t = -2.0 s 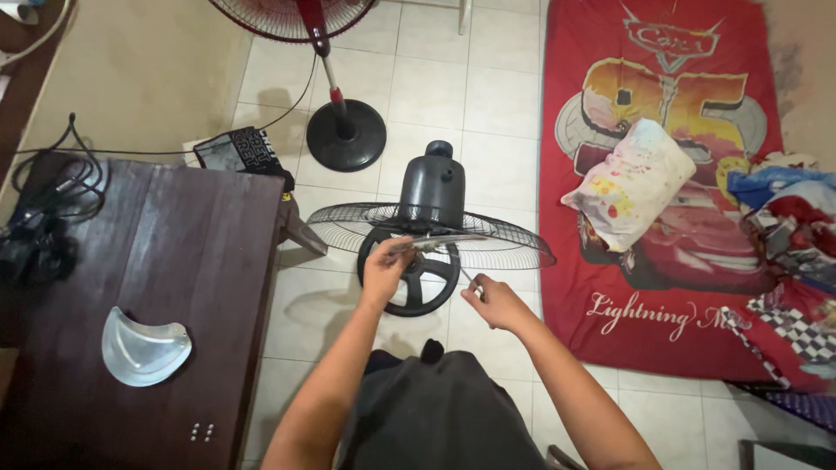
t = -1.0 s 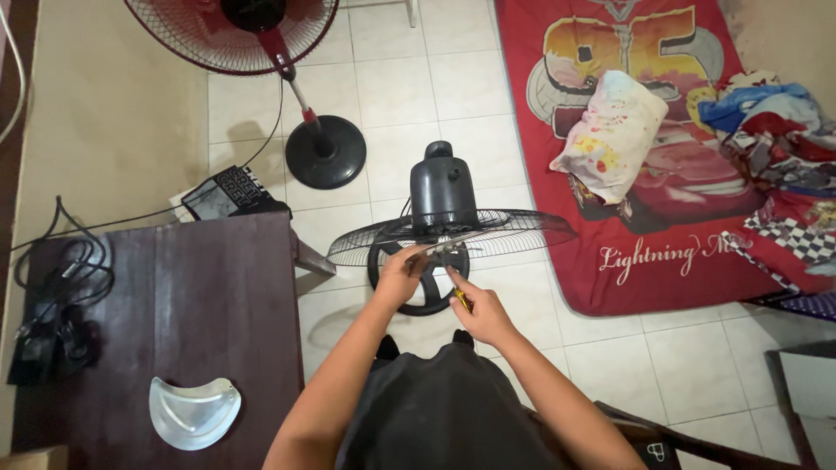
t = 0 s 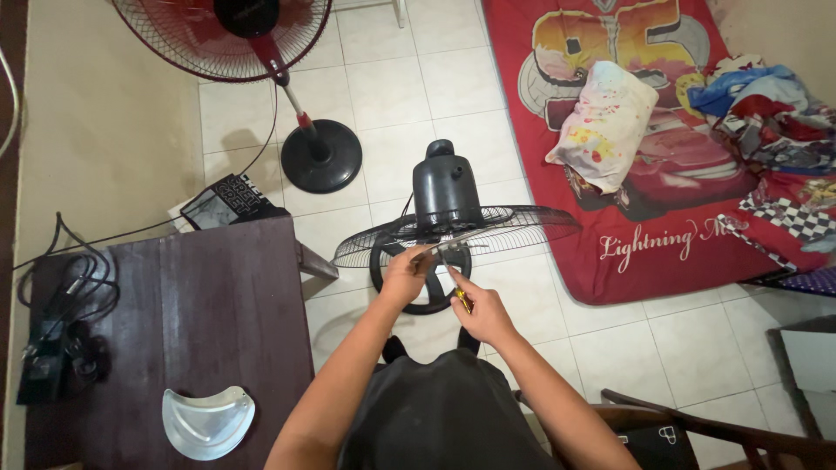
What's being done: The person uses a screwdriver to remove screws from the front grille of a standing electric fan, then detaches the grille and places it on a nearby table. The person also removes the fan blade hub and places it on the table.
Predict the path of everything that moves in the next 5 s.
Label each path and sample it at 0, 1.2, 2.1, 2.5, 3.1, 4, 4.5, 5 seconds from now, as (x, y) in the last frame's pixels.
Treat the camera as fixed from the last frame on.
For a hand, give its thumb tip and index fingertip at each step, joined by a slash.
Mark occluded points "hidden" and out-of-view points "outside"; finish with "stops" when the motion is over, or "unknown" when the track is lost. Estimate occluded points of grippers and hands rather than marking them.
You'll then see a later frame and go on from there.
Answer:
yellow-handled screwdriver: (458, 291) (457, 280) (457, 292) (450, 307) stops
right hand: (454, 301)/(451, 266) (459, 283)/(457, 307) (452, 296)/(460, 300) (455, 302)/(447, 308) (457, 300)/(447, 304) (455, 298)/(439, 309) (449, 298)/(445, 305) (448, 300)/(453, 304)

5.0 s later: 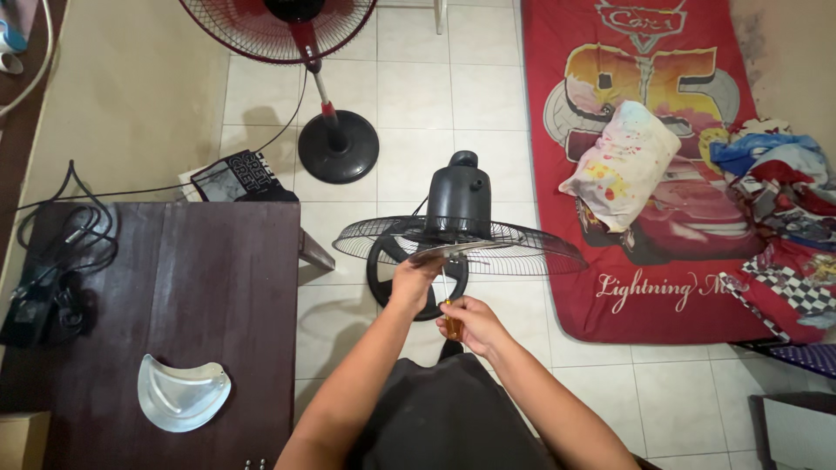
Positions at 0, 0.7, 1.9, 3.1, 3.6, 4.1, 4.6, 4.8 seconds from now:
yellow-handled screwdriver: (449, 313) (467, 286) (366, 383) outside outside outside (292, 437) (347, 386)
curved metal fan blade: (441, 251) (398, 262) (459, 282) stops
small silver screw: hidden hidden (334, 459) outside hidden hidden hidden hidden
left hand: (440, 262)/(440, 255) (427, 273)/(421, 266) (359, 393)/(324, 378) outside outside outside outside (327, 438)/(319, 439)
right hand: (446, 306)/(450, 310) (471, 292)/(474, 253) (363, 393)/(353, 394) outside outside outside (281, 443)/(281, 440) (338, 389)/(334, 383)

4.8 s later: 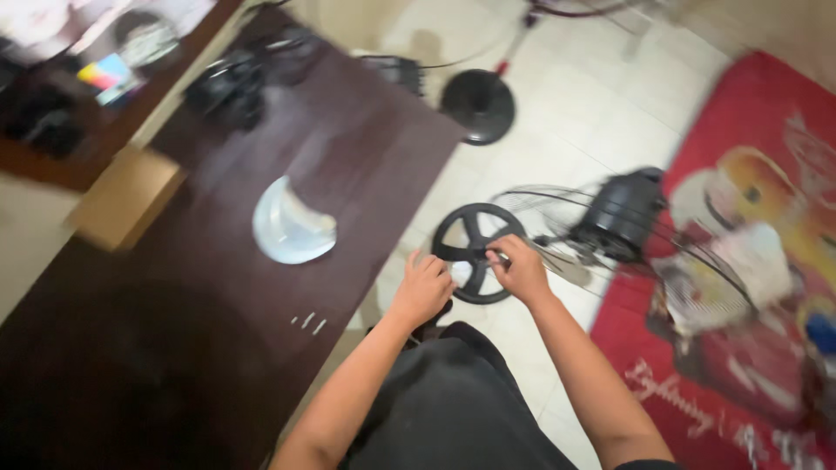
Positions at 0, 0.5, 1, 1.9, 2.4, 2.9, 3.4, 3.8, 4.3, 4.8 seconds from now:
yellow-handled screwdriver: (500, 258) (566, 281) (612, 272) (564, 251) (561, 249) (561, 246) (551, 254) (546, 269) (539, 262) (539, 260)
curved metal fan blade: (564, 265) (511, 253) (483, 219) (515, 229) (517, 230) (519, 229) stops
left hand: (454, 286)/(447, 282) (531, 300)/(520, 299) (535, 257)/(530, 240) (553, 216)/(569, 211) (556, 215)/(572, 210) (559, 217)/(577, 212) (559, 216)/(577, 210) (558, 215)/(575, 210) (557, 215)/(566, 208) (555, 214)/(565, 208)
right hand: (491, 255)/(491, 249) (582, 278)/(572, 255) (608, 274)/(606, 266) (554, 255)/(567, 232) (552, 250)/(566, 231) (560, 247)/(547, 249) (549, 256)/(545, 271) (551, 262)/(544, 263) (546, 258)/(538, 257) (547, 258)/(533, 255)

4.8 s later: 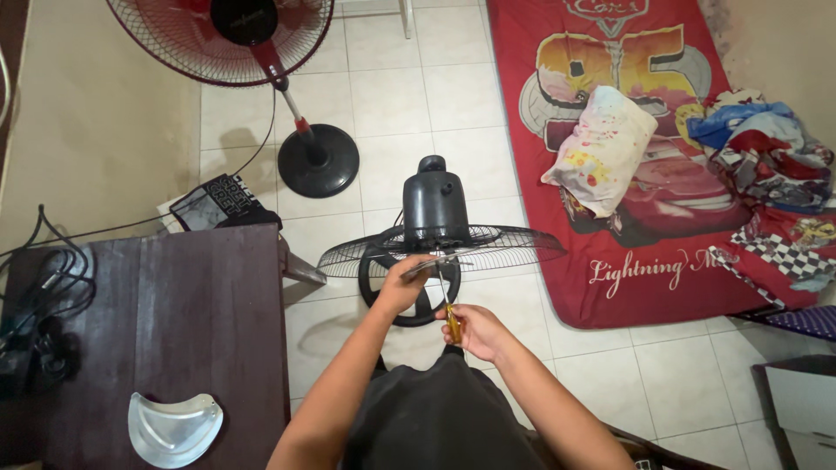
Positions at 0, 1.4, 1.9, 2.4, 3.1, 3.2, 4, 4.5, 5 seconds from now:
yellow-handled screwdriver: (451, 315) (439, 321) (446, 318) (445, 320) (435, 305) (426, 310) (357, 417) outside outside
curved metal fan blade: (421, 266) (419, 263) (416, 261) (418, 261) (365, 288) (375, 291) (438, 278) stops
left hand: (431, 271)/(434, 260) (422, 270)/(425, 266) (422, 268)/(424, 262) (426, 266)/(426, 260) (403, 303)/(392, 301) (403, 310)/(385, 306) (354, 418)/(319, 402) outside outside
right hand: (455, 308)/(443, 314) (442, 312)/(432, 317) (444, 303)/(437, 313) (438, 311)/(441, 315) (429, 312)/(419, 273) (422, 319)/(410, 280) (356, 427)/(341, 429) outside outside

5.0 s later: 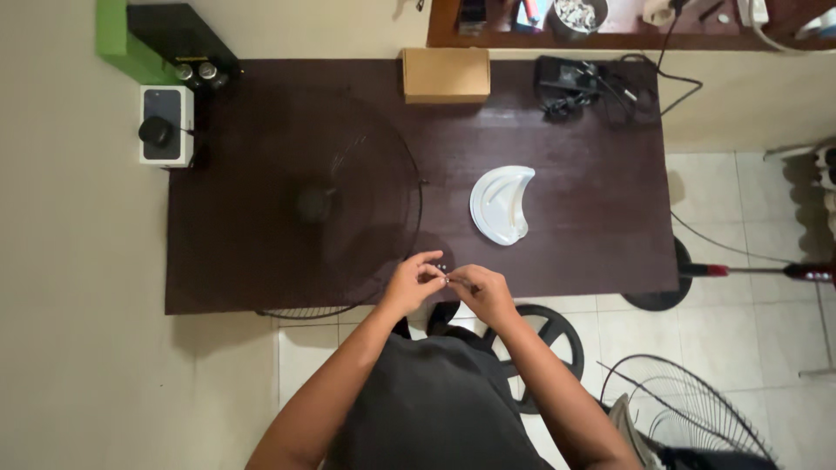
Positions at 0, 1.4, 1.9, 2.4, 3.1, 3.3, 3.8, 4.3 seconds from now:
yellow-handled screwdriver: (465, 283) (441, 250) (467, 248) (611, 353) (699, 430) (697, 436) (736, 467) (696, 441)
curved metal fan blade: (632, 431) (632, 431) (632, 431) (632, 431) (600, 359) (613, 347) (596, 333) (612, 358)
small silver screw: (447, 277) hidden hidden hidden (625, 263) (625, 263) (625, 263) hidden
left hand: (443, 282)/(442, 255) (419, 267)/(423, 257) (441, 264)/(444, 250) (553, 325)/(551, 319) (611, 408)/(597, 398) (618, 399)/(604, 396) (658, 375)/(660, 370) (689, 388)/(700, 393)
right hand: (452, 285)/(452, 277) (440, 254)/(443, 249) (463, 251)/(464, 245) (604, 339)/(604, 337) (685, 446)/(698, 421) (710, 448)/(727, 433) (740, 462)/(746, 458) (682, 434)/(683, 433)

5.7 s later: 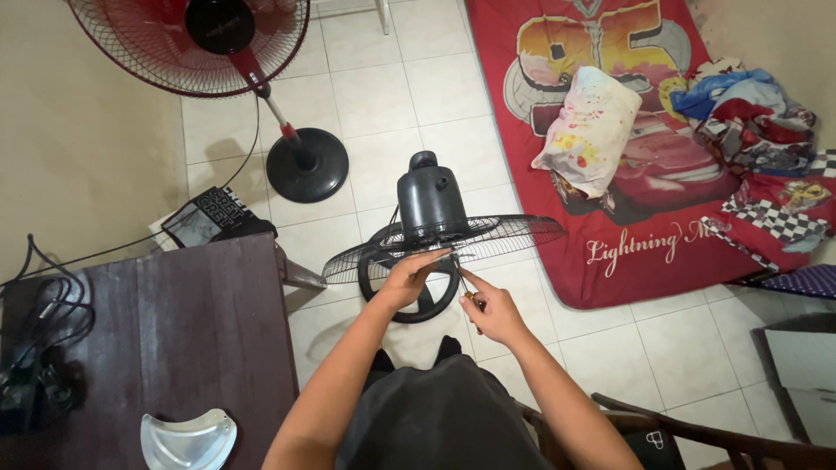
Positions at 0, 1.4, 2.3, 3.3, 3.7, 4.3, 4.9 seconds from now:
yellow-handled screwdriver: (469, 294) (474, 294) (471, 297) (464, 300) (462, 301) (458, 298) (461, 313)
curved metal fan blade: (426, 261) (432, 257) (435, 256) (438, 253) (440, 251) (428, 255) (418, 270)
left hand: (435, 267)/(447, 251) (435, 260)/(449, 247) (437, 263)/(450, 245) (428, 270)/(429, 258) (423, 270)/(422, 264) (418, 272)/(414, 265) (415, 286)/(421, 275)
right hand: (463, 301)/(460, 269) (471, 294)/(475, 300) (475, 294)/(463, 296) (462, 296)/(466, 302) (463, 295)/(453, 302) (463, 294)/(452, 300) (458, 306)/(448, 307)

